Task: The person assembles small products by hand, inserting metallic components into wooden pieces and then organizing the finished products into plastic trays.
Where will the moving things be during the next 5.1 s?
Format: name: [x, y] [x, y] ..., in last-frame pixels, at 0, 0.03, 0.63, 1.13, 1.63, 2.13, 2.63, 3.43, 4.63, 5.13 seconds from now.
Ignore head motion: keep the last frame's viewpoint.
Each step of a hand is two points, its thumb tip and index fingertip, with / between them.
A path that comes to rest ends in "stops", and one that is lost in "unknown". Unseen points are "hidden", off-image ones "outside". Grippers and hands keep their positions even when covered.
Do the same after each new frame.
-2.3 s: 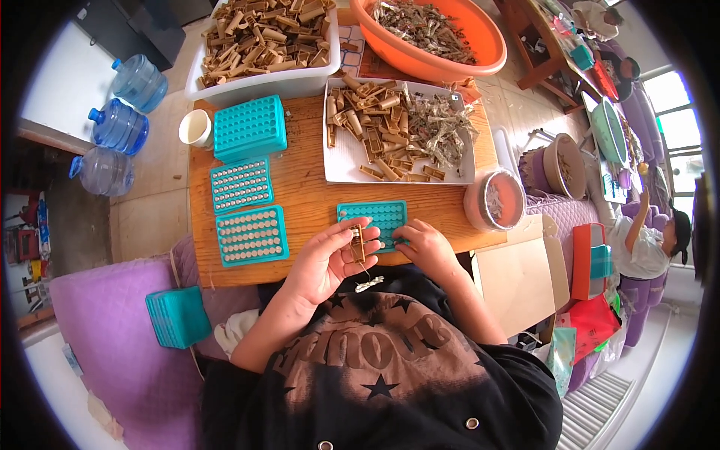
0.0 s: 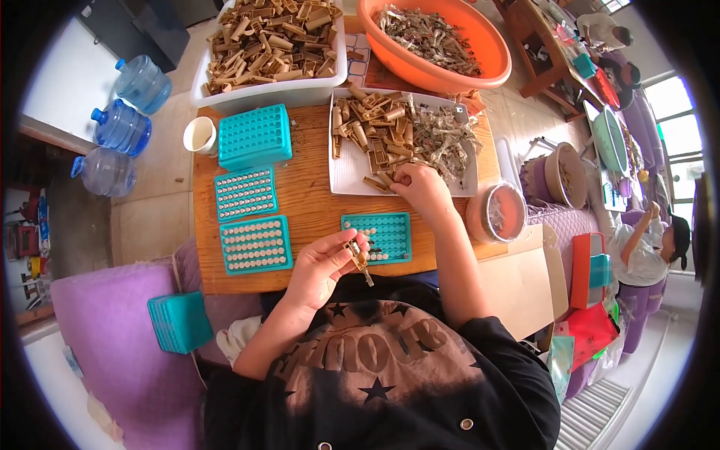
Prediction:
tan cork-shaped half shell cover: hidden hidden hidden [379, 170] [364, 181] [362, 238] [355, 241] [360, 244] [369, 263] [364, 255]
left hand: [345, 251]/[352, 229] [346, 251]/[352, 229] [342, 255]/[349, 234] [338, 253]/[343, 230] [333, 254]/[338, 229] [345, 250]/[344, 222] [359, 255]/[355, 225] [356, 260]/[352, 224] [377, 276]/[376, 250] [369, 266]/[367, 242]
right hand: [397, 185]/[400, 178] [396, 186]/[400, 179] [416, 172]/[416, 167] [373, 170]/[382, 168] [375, 199]/[376, 175] [369, 257]/[374, 240] [361, 261]/[365, 245] [364, 258]/[365, 237] [363, 288]/[358, 242] [357, 270]/[358, 237]

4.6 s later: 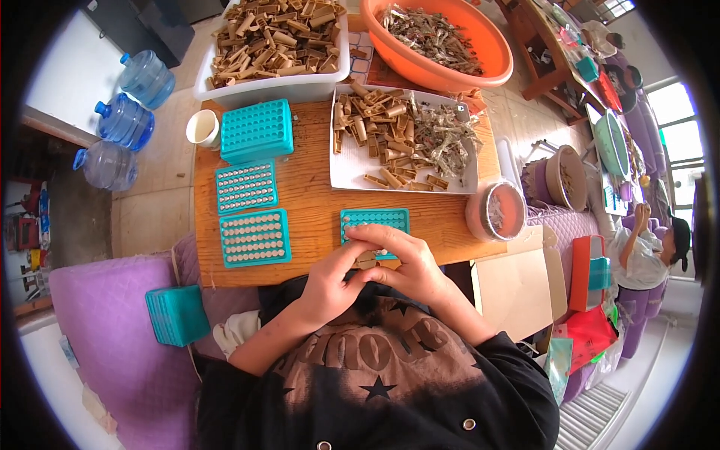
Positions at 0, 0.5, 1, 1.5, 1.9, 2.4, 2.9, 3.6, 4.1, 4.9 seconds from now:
tan cork-shaped shell with LED wire string: [362, 258] [357, 252] [364, 269] [378, 261] [364, 279] [366, 292] [358, 272] [365, 262] [362, 253] [387, 266]
tan cork-shaped half shell cover: [367, 256] [362, 249] [364, 267] hidden hidden hidden [359, 270] [365, 258] [362, 251] [388, 264]
left hand: [375, 271]/[374, 244] [367, 261]/[365, 236] [367, 281]/[368, 257] [370, 271]/[379, 249] [362, 270]/[363, 271] [361, 272]/[365, 276] [375, 280]/[366, 269] [360, 264]/[377, 262] [369, 262]/[372, 260] [389, 260]/[397, 266]
right hand: [360, 281]/[356, 235] [354, 263]/[356, 231] [376, 281]/[377, 256] [373, 262]/[371, 238] [494, 208]/[493, 197] [492, 216]/[492, 215] [467, 223]/[466, 216] [387, 268]/[388, 253] [378, 268]/[370, 247] [399, 272]/[396, 250]

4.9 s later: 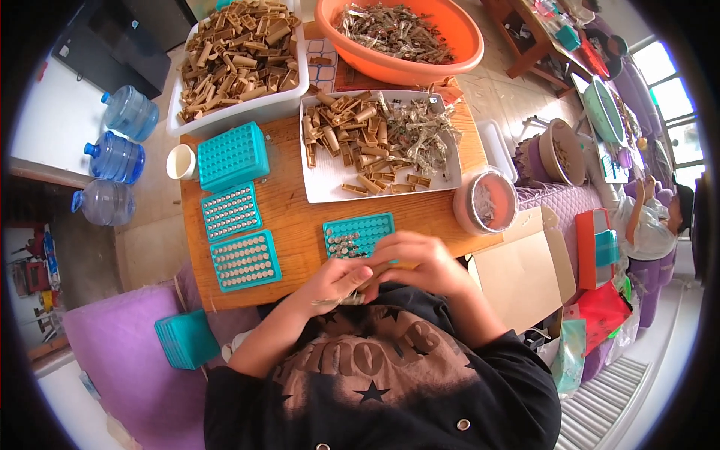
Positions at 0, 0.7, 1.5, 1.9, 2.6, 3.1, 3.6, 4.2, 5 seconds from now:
tan cork-shaped shell with LED wire string: [371, 277] [504, 166] hidden hidden hidden hidden hidden hidden hidden
tan cork-shaped half shell cover: [372, 274] [504, 166] hidden hidden hidden hidden hidden hidden hidden
tan cork-shaped half shell base: hidden [355, 163] hidden hidden hidden hidden hidden [319, 262] [331, 278]
bundled LED wire string: hidden hidden [469, 101] [373, 214] [336, 239] [347, 244] [331, 258] [331, 259] [331, 312]
left hand: [372, 271]/[384, 274] [347, 168]/[350, 163] [318, 267]/[325, 277] [351, 214]/[373, 214] [317, 236]/[327, 225] [338, 244]/[354, 240] [339, 251]/[344, 242] [310, 258]/[325, 228] [344, 298]/[355, 235]
right hand: [384, 282]/[378, 260] [512, 166]/[516, 163] [467, 105]/[468, 100] [383, 222]/[382, 211] [360, 250]/[365, 233] [351, 249]/[345, 230] [357, 258]/[358, 238] [346, 263]/[349, 258] [342, 295]/[341, 270]

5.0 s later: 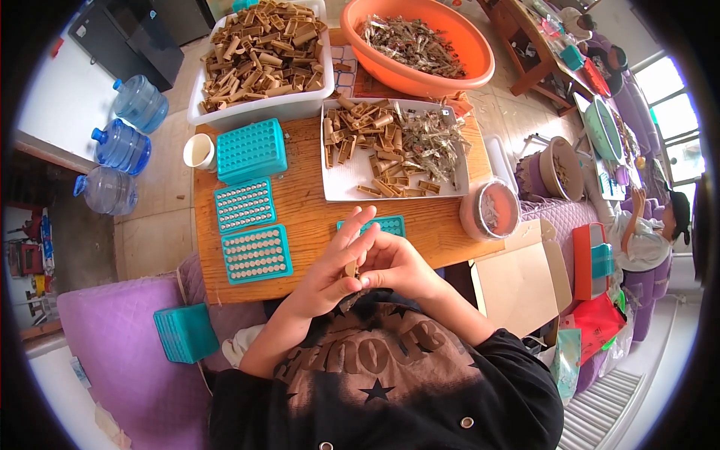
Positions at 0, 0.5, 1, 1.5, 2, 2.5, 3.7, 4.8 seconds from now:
tan cork-shaped half shell base: [351, 268] [352, 249] [350, 246] [347, 246] [326, 240] [321, 242] [343, 255] [344, 245]
bundled LED wire string: [350, 300] [368, 280] [361, 273] [354, 266] [350, 264] [344, 270] hidden [357, 278]
left hand: [364, 286]/[376, 228] [348, 255]/[352, 231] [332, 241]/[340, 229] [344, 250]/[342, 237] [316, 237]/[321, 226] [314, 237]/[313, 215] [331, 242]/[338, 230] [346, 251]/[345, 228]
right hand: [361, 284]/[360, 261] [361, 271]/[363, 251] [364, 257]/[371, 250] [362, 260]/[368, 254] [393, 227]/[391, 216] [367, 237]/[363, 230] [352, 247]/[344, 234] [355, 244]/[357, 222]

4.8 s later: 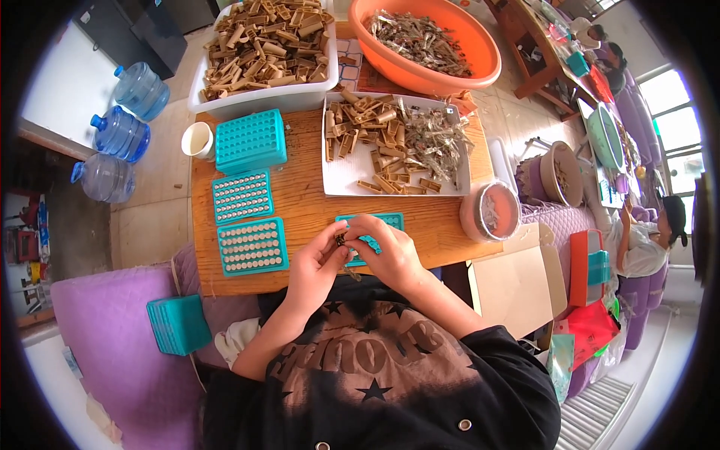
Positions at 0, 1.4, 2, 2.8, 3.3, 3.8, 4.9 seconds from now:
tan cork-shaped half shell base: [342, 241] [341, 246] [336, 257] [330, 256] [327, 242] [347, 256] [344, 249]
bundled LED wire string: [354, 274] [361, 274] [351, 283] [352, 277] [347, 261] [362, 293] [369, 257]
tan cork-shaped half shell cover: hidden hidden hidden hidden [341, 171] [360, 237] [347, 246]
left hand: [344, 247]/[344, 223] [333, 252]/[337, 229] [328, 257]/[333, 236] [322, 257]/[326, 235] [318, 244]/[320, 223] [333, 249]/[345, 229] [351, 259]/[350, 232]
right hand: [353, 240]/[356, 218] [342, 241]/[335, 228] [346, 140]/[348, 121] [335, 129]/[331, 115] [353, 164]/[356, 158] [368, 248]/[359, 239] [351, 262]/[355, 241]

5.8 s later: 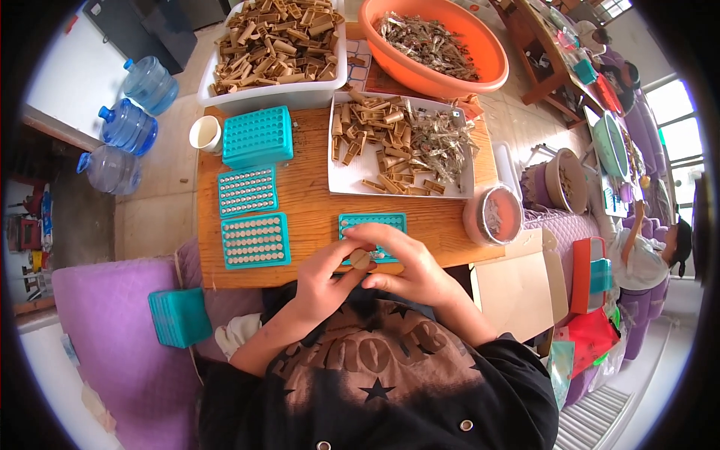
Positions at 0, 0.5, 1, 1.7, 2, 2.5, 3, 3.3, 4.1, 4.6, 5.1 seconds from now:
tan cork-shaped half shell base: [359, 260] [357, 252] [361, 260] [367, 279] [367, 267] [342, 276] [336, 263] [336, 262] [381, 244] [378, 242] [375, 241]
bundled LED wire string: [377, 255] [384, 269] [392, 283] [390, 309] [393, 285] [363, 291] [361, 280] [358, 281] [376, 292] [376, 288] [374, 284]
tan cork-shaped half shell cover: [362, 258] [359, 250] [361, 257] [369, 278] [368, 265] [342, 275] [337, 262] [337, 261] [382, 241] [378, 239] [375, 239]
left hand: [368, 264]/[364, 242] [366, 261]/[365, 241] [362, 268]/[359, 244] [372, 286]/[377, 266] [364, 274]/[372, 253] [363, 288]/[358, 279] [353, 269]/[347, 262] [350, 265]/[345, 262] [392, 256]/[401, 245] [384, 251]/[391, 224] [381, 249]/[385, 224]
right hand: [364, 279]/[361, 229] [355, 255]/[350, 226] [371, 276]/[372, 248] [361, 293]/[353, 253] [357, 277]/[357, 249] [483, 215]/[483, 209] [483, 220]/[481, 211] [486, 219]/[482, 208] [436, 239]/[433, 236] [399, 256]/[399, 235] [391, 249]/[389, 227]

